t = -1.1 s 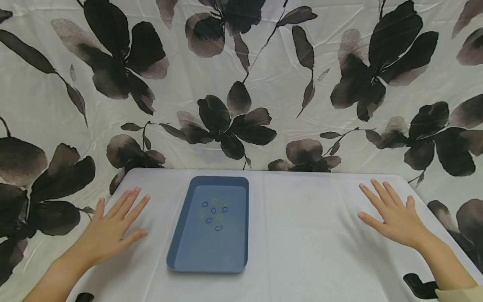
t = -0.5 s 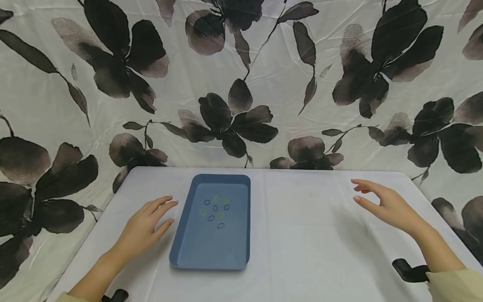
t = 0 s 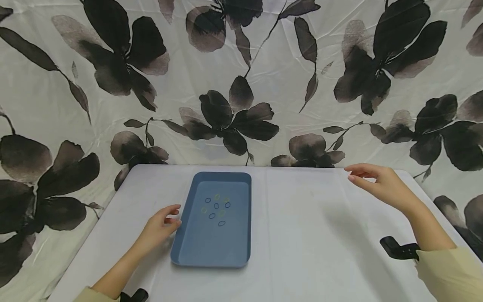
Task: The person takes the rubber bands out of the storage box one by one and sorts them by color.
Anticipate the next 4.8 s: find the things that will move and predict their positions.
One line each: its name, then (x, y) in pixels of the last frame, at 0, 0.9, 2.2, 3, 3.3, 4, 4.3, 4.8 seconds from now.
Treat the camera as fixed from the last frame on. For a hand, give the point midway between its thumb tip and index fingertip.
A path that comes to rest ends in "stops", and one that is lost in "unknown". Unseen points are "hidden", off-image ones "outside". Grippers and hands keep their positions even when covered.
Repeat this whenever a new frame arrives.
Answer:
right hand: (338, 174) (298, 168) (242, 175) (221, 186) (218, 191) (218, 197) stops

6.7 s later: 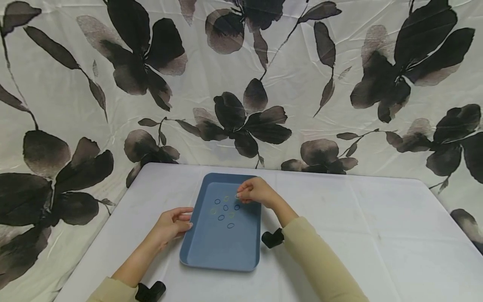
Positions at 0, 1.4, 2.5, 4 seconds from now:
yellow rubber band: (237, 198) (269, 195) (282, 205) (282, 206)
right hand: (231, 194) (261, 191) (275, 201) (275, 197)

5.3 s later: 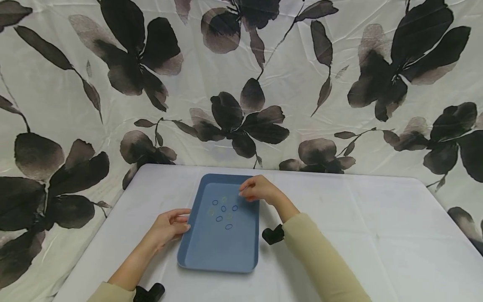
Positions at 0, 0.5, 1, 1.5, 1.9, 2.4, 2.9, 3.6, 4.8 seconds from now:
blue rubber band: (235, 208) (235, 208) (235, 208) (235, 210) (235, 210) (233, 208) (235, 203) (238, 201) (256, 198)
right hand: (233, 192) (226, 201) (227, 206) (230, 210) (229, 210) (228, 207) (229, 201) (230, 199) (248, 195)

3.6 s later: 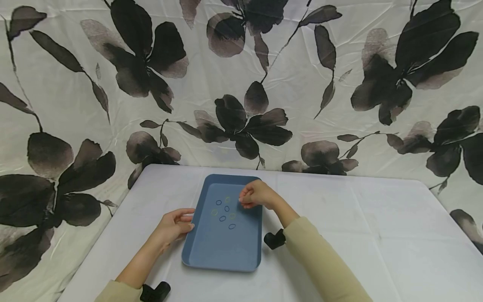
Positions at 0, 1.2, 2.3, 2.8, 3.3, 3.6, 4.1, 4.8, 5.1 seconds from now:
blue rubber band: (241, 202) (258, 199) (276, 207) (284, 214) (284, 220) stops
right hand: (233, 200) (251, 196) (269, 205) (277, 212) (277, 218) stops

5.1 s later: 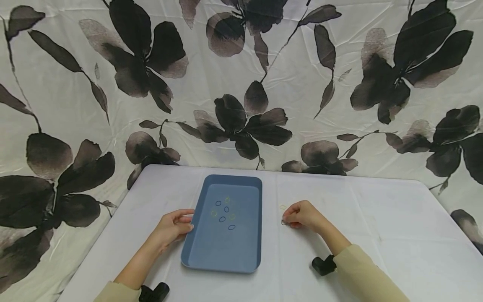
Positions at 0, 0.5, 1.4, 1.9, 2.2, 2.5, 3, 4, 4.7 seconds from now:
yellow rubber band: (232, 217) (232, 217) (232, 217) (232, 217) (232, 217) (232, 217) (232, 217) (231, 214) (232, 207)
right hand: (276, 217) (276, 209) (254, 196) (239, 196) (232, 199) (225, 205) (224, 211) (225, 212) (226, 202)

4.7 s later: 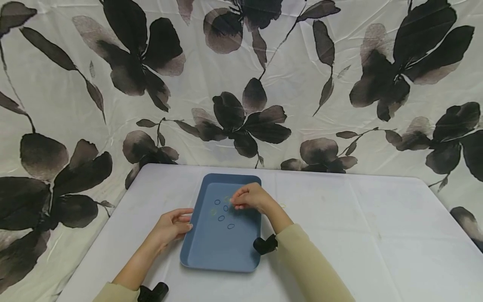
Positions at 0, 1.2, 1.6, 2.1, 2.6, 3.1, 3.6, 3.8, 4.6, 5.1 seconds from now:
yellow rubber band: (231, 206) (247, 199) (253, 198) (263, 198) (272, 198) (284, 202) (291, 206) stops
right hand: (225, 201) (240, 195) (247, 194) (256, 194) (264, 194) (276, 198) (284, 202) (283, 203) (285, 203) (283, 195)

